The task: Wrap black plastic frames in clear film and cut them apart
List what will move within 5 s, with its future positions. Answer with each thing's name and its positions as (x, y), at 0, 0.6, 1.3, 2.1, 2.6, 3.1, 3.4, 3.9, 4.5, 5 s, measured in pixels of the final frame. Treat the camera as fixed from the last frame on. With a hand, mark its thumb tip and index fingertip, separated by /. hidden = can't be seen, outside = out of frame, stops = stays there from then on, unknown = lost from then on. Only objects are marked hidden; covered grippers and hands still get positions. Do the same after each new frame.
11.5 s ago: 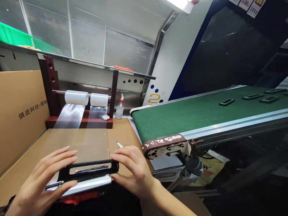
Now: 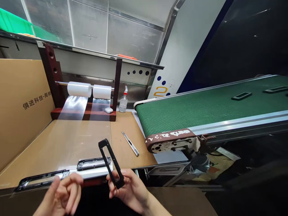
black plastic frame: (111, 163) (99, 150) (96, 152) stops
black plastic frame: (93, 163) (93, 163) (93, 163) (93, 163) (93, 163) (93, 163) (93, 163) (93, 163) (96, 162) (94, 186)
utility knife: (130, 144) (130, 144) (130, 144) (130, 144) (128, 139) (122, 138) (100, 151) (95, 153) (122, 143) (131, 150)
right hand: (120, 171)/(107, 180) (110, 156)/(107, 146) (106, 155)/(103, 147) (120, 141)/(119, 135) (131, 142)/(129, 138) (125, 140)/(121, 135) (106, 153)/(99, 150) (102, 154)/(96, 153) (128, 153)/(122, 146) (113, 188)/(111, 174)

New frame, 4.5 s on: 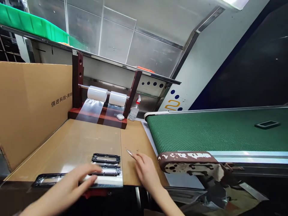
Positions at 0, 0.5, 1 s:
black plastic frame: (105, 170) (99, 197) outside
utility knife: (132, 155) (142, 164) (142, 164)
right hand: (137, 166)/(131, 157) (120, 206)/(119, 188) outside

